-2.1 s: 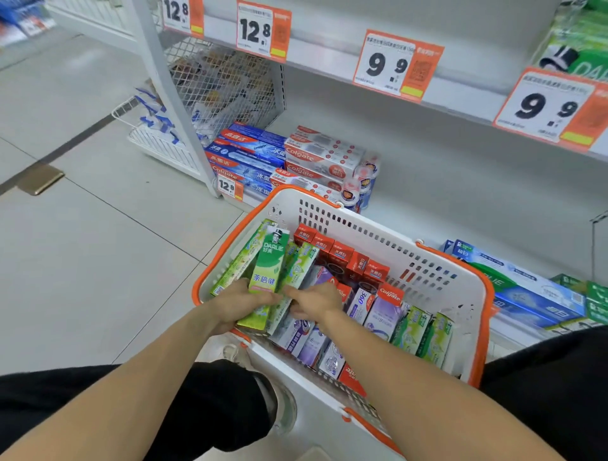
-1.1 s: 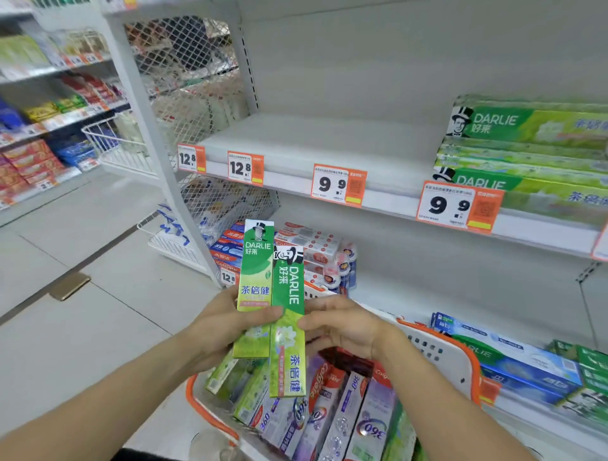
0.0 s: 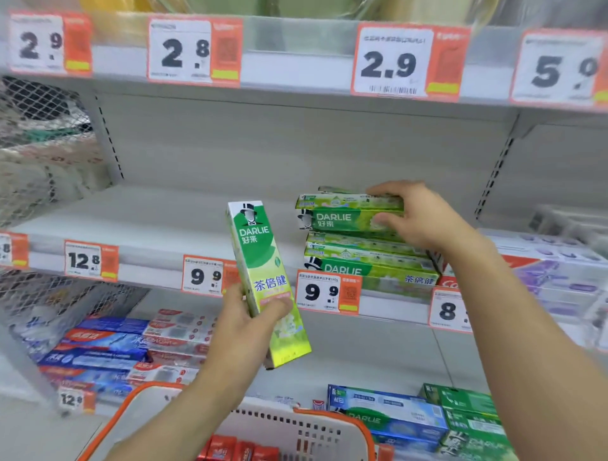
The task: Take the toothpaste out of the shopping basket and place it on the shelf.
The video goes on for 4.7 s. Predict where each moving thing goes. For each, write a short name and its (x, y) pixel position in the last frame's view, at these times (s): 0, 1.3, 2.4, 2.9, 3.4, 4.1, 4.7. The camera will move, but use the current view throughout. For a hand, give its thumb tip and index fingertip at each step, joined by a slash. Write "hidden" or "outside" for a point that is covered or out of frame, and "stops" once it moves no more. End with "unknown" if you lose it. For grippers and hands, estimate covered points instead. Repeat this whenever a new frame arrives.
green Darlie toothpaste box: (269, 283) (283, 273) (264, 271) (332, 209) (366, 234) (370, 236) (374, 227)
left hand: (294, 303)/(275, 286) (299, 301)/(283, 278) (264, 267)/(250, 259) (284, 225)/(230, 193) (351, 265)/(328, 223) (347, 261)/(327, 229) (215, 369)/(212, 375)
right hand: (374, 218)/(369, 192) (289, 263)/(283, 242) (275, 280)/(256, 239) (348, 222)/(332, 189) (383, 238)/(372, 211) (385, 240)/(375, 210) (256, 342)/(258, 339)

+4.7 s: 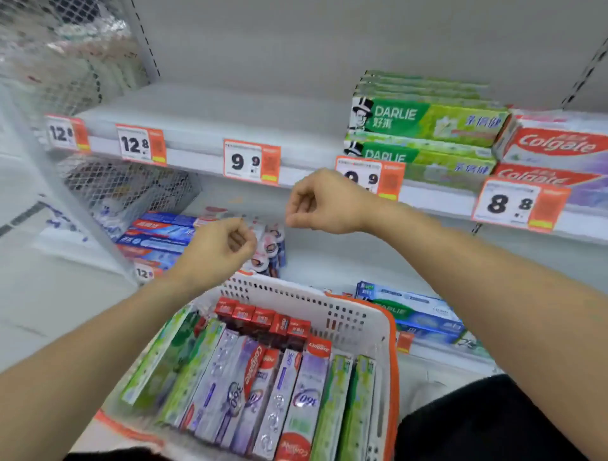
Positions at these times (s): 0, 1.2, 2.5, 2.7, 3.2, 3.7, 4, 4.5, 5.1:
green Darlie toothpaste box: (159, 355) (196, 338) (247, 379) (238, 380) (220, 329) (233, 248) (259, 209) (286, 197) (290, 190)
green Darlie toothpaste box: (193, 371) (193, 371) (199, 371) (196, 371) (185, 329) (197, 241) (210, 206) (237, 201) (247, 198)
left hand: (254, 245)/(251, 248) (202, 331)/(207, 343) (200, 384)/(193, 365) (207, 381)/(189, 359) (204, 326)/(204, 317) (234, 219)/(234, 219) (251, 190)/(258, 182) (269, 180)/(273, 180) (285, 184)/(284, 179)
right hand: (291, 222)/(292, 219) (204, 333)/(206, 323) (249, 366)/(259, 354) (239, 367)/(250, 355) (225, 308)/(221, 305) (227, 232)/(234, 216) (272, 200)/(247, 180) (284, 188)/(273, 169) (272, 203)/(288, 165)

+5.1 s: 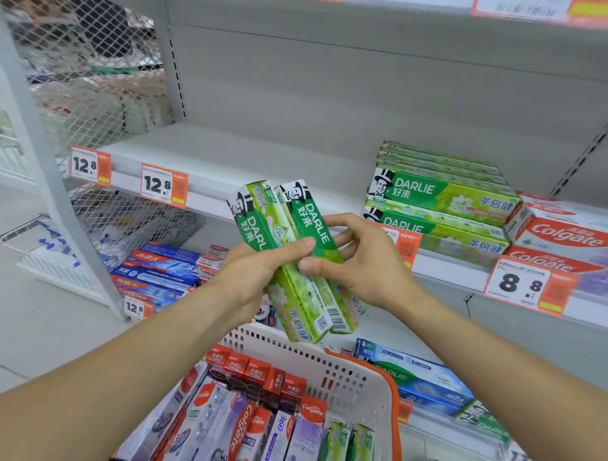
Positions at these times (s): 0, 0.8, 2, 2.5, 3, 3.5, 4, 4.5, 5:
green Darlie toothpaste box: (321, 255) (428, 182) (426, 202) (438, 206) stops
green Darlie toothpaste box: (280, 261) (326, 251) (340, 258) (355, 251) (419, 167) (441, 172) (453, 164) stops
Colgate 360 box with purple label: (226, 428) (226, 428) (226, 428) (226, 428) (226, 428) (226, 428) (226, 428) (220, 452) (222, 443)
left hand: (314, 246)/(309, 238) (353, 233)/(347, 222) (372, 240)/(361, 228) (375, 223)/(375, 226) (385, 170)/(373, 152) (408, 169)/(403, 152) (325, 288)/(316, 299) outside/(202, 438) (230, 459)/outside
right hand: (300, 265)/(314, 224) (442, 201)/(430, 159) (439, 220)/(445, 179) (387, 296)/(387, 233) (496, 170)/(512, 148) (510, 170)/(513, 156) (357, 318)/(351, 313) (284, 445)/(284, 425) (273, 434)/(270, 408)

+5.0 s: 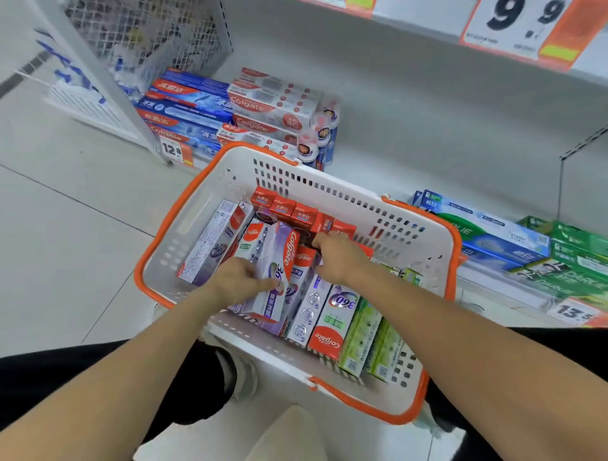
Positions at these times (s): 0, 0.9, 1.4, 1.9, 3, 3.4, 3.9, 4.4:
Colgate 360 box with purple label: (274, 271) (273, 244) (213, 58) (203, 39) outside outside outside outside
Colgate 360 box with green label: (310, 309) (326, 272) (285, 172) (270, 87) outside outside stops
left hand: (282, 284)/(252, 284) (269, 251)/(261, 248) (225, 102)/(235, 117) (226, 89)/(248, 81) outside outside outside outside
right hand: (321, 269)/(317, 249) (324, 247)/(336, 223) (321, 137)/(318, 111) (262, 3)/(282, 38) outside outside outside outside

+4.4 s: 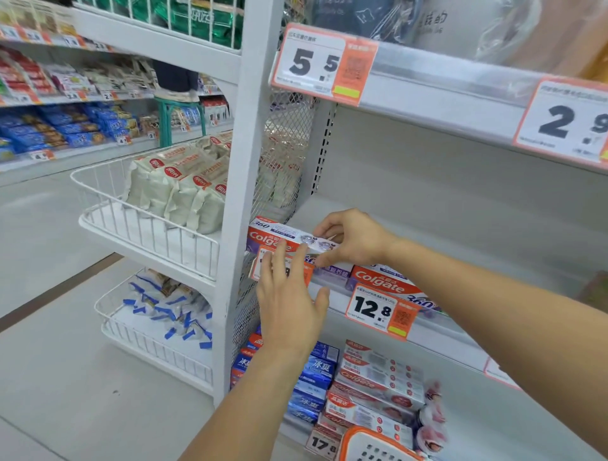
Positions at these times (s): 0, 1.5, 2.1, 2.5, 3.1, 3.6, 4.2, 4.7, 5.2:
Colgate 360 box with purple label: (299, 249) (311, 253) stops
Colgate 360 box with green label: hidden hidden outside outside outside outside outside outside (398, 413)
left hand: (324, 284)/(303, 238) (409, 321)/(408, 307) outside outside outside outside outside outside (433, 447)/(412, 412)
right hand: (315, 266)/(316, 240) (451, 381)/(459, 376) outside outside outside outside outside outside outside/(607, 426)

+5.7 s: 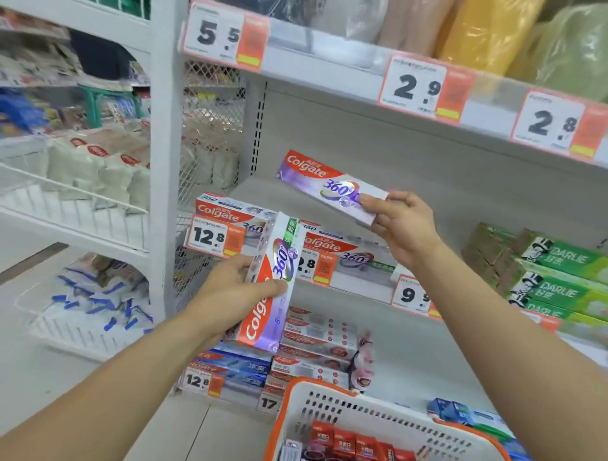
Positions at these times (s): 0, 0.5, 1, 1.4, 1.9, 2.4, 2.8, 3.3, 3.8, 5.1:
Colgate 360 box with green label: (272, 282) (266, 294) (270, 298) (291, 300) (370, 201) (349, 228) (346, 227) (347, 228) hidden hidden
Colgate 360 box with purple label: (333, 187) (267, 197) (256, 202) (252, 199) (252, 199) (252, 199) (252, 199) (252, 199) hidden hidden
left hand: (286, 286)/(275, 272) (279, 296)/(264, 279) (285, 301)/(271, 281) (302, 320)/(305, 286) (301, 241)/(276, 200) (299, 230)/(292, 202) (299, 233)/(295, 203) (359, 408)/(351, 409) outside outside
right hand: (357, 204)/(380, 195) (293, 191)/(301, 182) (288, 212)/(285, 205) (306, 291)/(288, 261) (388, 201)/(388, 185) (371, 236)/(361, 226) (372, 235)/(361, 223) (403, 460)/outside outside outside

